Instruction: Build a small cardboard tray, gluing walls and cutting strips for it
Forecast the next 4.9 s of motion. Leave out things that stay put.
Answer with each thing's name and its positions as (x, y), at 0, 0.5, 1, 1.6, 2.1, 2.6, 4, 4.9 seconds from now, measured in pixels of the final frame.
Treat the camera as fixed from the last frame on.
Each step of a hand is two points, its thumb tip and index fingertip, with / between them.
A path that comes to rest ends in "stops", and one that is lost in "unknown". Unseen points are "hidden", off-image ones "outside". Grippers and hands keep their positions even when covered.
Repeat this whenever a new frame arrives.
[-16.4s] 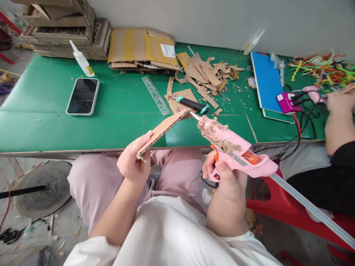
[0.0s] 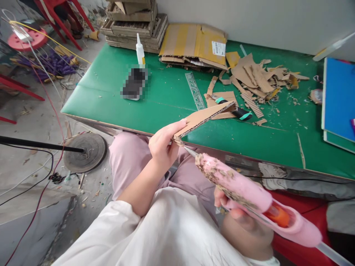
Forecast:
small cardboard tray: (203, 120) (205, 121) (195, 136) (182, 109) (171, 97) (164, 95) (169, 97) (174, 93)
pink hot glue gun: (250, 198) (277, 178) (284, 148) (287, 134) (284, 124) (281, 126) stops
corrugated cardboard strip: (251, 103) (251, 103) (251, 103) (251, 103) (251, 103) (251, 103) (249, 88) (177, 58)
curved cardboard scrap strip: (211, 86) (211, 86) (211, 86) (211, 86) (211, 86) (211, 84) (212, 78) (212, 78)
left hand: (178, 135)/(185, 124) (180, 133)/(186, 125) (183, 123)/(180, 120) (178, 95)/(175, 95) (164, 83)/(159, 84) (158, 83)/(155, 83) (163, 87)/(161, 87) (164, 90)/(168, 88)
right hand: (229, 215)/(226, 204) (256, 196)/(229, 176) unknown

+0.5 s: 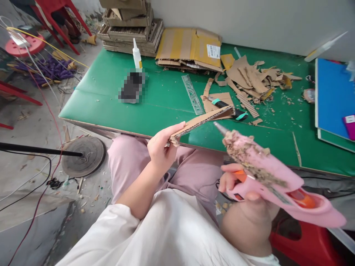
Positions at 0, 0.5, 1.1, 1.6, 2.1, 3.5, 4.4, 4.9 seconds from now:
small cardboard tray: (201, 123) (192, 137) (179, 111) (168, 100) (161, 98) (166, 100) (171, 96) (166, 99)
pink hot glue gun: (272, 177) (279, 147) (283, 133) (279, 123) (276, 126) stops
corrugated cardboard strip: (247, 103) (247, 103) (247, 103) (247, 103) (247, 103) (244, 90) (171, 63) (163, 78)
curved cardboard scrap strip: (207, 88) (207, 88) (207, 88) (207, 88) (207, 85) (207, 79) stops
left hand: (177, 135)/(182, 127) (180, 126)/(177, 122) (174, 98)/(171, 98) (160, 87)/(156, 87) (154, 86)/(152, 86) (159, 90)/(158, 90) (160, 93)/(165, 92) (160, 96)/(165, 94)

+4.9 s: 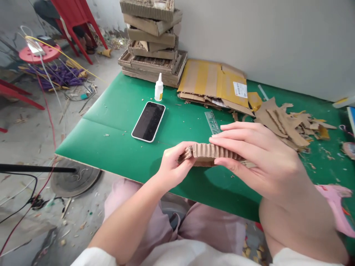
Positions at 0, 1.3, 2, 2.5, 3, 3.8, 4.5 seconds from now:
small cardboard tray: (203, 160) (191, 157) (189, 157) (197, 149) (202, 149) (194, 151) (201, 131)
corrugated cardboard strip: (215, 151) (202, 154) (201, 154) (201, 171) (197, 176) (194, 126) (202, 123)
left hand: (194, 155)/(201, 151) (198, 158)/(203, 153) (196, 158)/(204, 153) (193, 167)/(201, 154) (192, 171)/(201, 156) (178, 133)/(177, 135) (210, 157)/(197, 128)
right hand: (216, 157)/(208, 145) (202, 160)/(193, 155) (201, 159)/(188, 162) (209, 170)/(202, 169) (208, 170)/(201, 170) (229, 141)/(229, 115) (196, 160)/(201, 136)

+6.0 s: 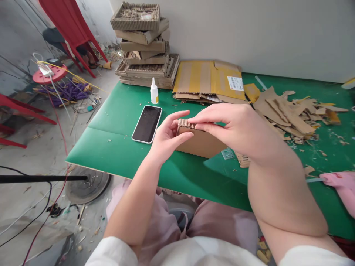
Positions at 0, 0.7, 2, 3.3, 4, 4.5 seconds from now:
small cardboard tray: (201, 140) (200, 141) (200, 138) (206, 137) (207, 137) (202, 138)
corrugated cardboard strip: (194, 123) (194, 126) (203, 123) (211, 124) (214, 124) (206, 124)
left hand: (194, 135)/(189, 112) (192, 131)/(189, 120) (197, 129)/(203, 125) stops
right hand: (196, 124)/(186, 127) (197, 125)/(186, 130) (214, 127)/(199, 127) (225, 131)/(219, 116) (223, 131)/(226, 111) (216, 130)/(211, 119)

